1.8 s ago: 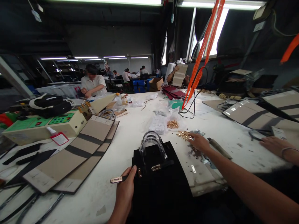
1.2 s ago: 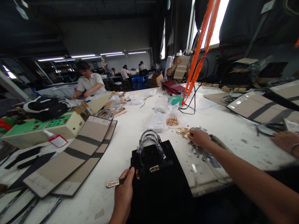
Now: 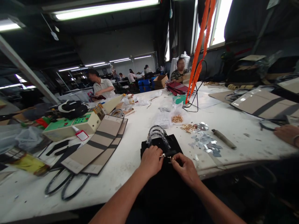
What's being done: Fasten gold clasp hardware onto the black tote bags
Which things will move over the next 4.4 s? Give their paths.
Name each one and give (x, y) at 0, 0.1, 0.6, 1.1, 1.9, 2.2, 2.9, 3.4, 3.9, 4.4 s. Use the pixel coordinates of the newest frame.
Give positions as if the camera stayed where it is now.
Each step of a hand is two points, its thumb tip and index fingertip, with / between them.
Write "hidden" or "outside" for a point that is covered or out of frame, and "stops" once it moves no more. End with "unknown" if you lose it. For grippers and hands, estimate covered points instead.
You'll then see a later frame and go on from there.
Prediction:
black tote bag panel with beige backing: (166, 174) (167, 175) (165, 176) (167, 174) (169, 175) (168, 175) (167, 175) (165, 174) (166, 168) (164, 165)
gold strap loop fitting: (171, 159) (171, 160) (174, 155) (177, 149) hidden hidden hidden (174, 148) (173, 145) (173, 143)
left hand: (162, 157)/(162, 157) (162, 157)/(161, 157) (175, 147)/(175, 146) (169, 152)/(166, 147) (172, 148)/(168, 152) (174, 149)/(171, 151) (170, 147)/(169, 149) (148, 158)/(133, 149) (148, 148)/(156, 150) (150, 146)/(158, 150)
right hand: (172, 159)/(174, 163) (172, 160)/(174, 164) (168, 161)/(169, 162) (176, 148)/(178, 150) (178, 152)/(182, 157) (178, 151)/(182, 154) (175, 152)/(178, 149) (173, 148)/(175, 145) (173, 140)/(173, 141) (188, 133)/(190, 135)

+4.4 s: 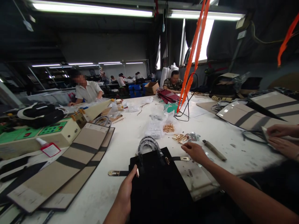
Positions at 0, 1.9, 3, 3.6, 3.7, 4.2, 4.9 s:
black tote bag panel with beige backing: (158, 190) (158, 208) (161, 201) stops
gold strap loop fitting: (167, 161) (167, 168) hidden hidden hidden hidden hidden
gold turn-lock clasp: hidden (152, 180) (154, 168) (155, 168) (155, 168) (155, 169) (155, 171)
right hand: (182, 146)/(184, 148) (152, 176)/(150, 173) (156, 170)/(156, 167) (158, 172)/(156, 170) (158, 172)/(156, 169) (158, 173)/(156, 171) (156, 175)/(157, 173)

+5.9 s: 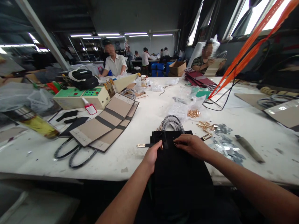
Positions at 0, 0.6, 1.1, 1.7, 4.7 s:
right hand: (177, 145)/(174, 143) (178, 145)/(172, 138) (178, 145)/(176, 146) (177, 146)/(174, 140) (183, 151)/(183, 142)

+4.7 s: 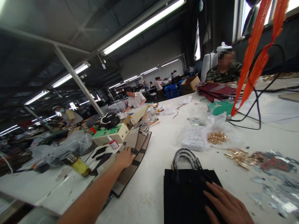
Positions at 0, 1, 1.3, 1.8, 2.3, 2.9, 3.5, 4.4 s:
black tote bag panel with handle: (194, 199) (194, 199) (199, 209) (197, 201) (198, 200) outside outside outside
right hand: (205, 209)/(204, 192) (206, 200)/(200, 188) (217, 183)/(214, 176) (225, 138)/(227, 136) (223, 131)/(225, 131) (199, 199)/(201, 187) (206, 195)/(206, 190) (189, 177)/(193, 179)

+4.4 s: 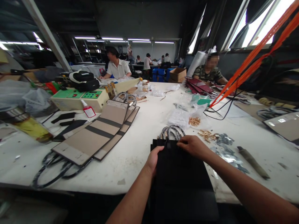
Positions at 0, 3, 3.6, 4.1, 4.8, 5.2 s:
black tote bag panel with handle: (183, 180) (184, 181) (185, 181) (174, 158) (179, 176) (186, 176)
left hand: (164, 147)/(172, 149) (165, 149)/(172, 151) (164, 149)/(172, 151) (160, 156)/(168, 148) (169, 150)/(165, 140) (170, 148)/(167, 143)
right hand: (178, 144)/(178, 146) (181, 149)/(182, 149) (180, 150)/(179, 151) unknown

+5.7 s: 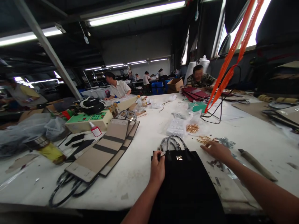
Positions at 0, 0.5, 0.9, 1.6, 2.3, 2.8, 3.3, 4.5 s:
black tote bag panel with handle: (186, 187) (184, 191) (180, 197) (179, 196) (179, 195) (180, 194) (181, 183) (181, 187)
gold turn-lock clasp: (179, 157) (177, 159) (175, 162) hidden hidden hidden (176, 159) (179, 159)
gold strap loop fitting: hidden (202, 147) (176, 179) (164, 164) (164, 163) (162, 162) (162, 161) hidden
left hand: (163, 152)/(163, 155) (156, 155)/(161, 159) (153, 160)/(158, 160) (153, 161)/(156, 159) (155, 162)/(158, 159) (156, 161)/(158, 159) (154, 158)/(157, 157) (168, 153)/(166, 144)
right hand: (202, 146)/(207, 148) (200, 146)/(203, 148) (176, 181)/(179, 181) (160, 166)/(166, 170) (161, 165)/(166, 170) (161, 161)/(165, 167) (197, 147)/(198, 146) (187, 167)/(187, 158)

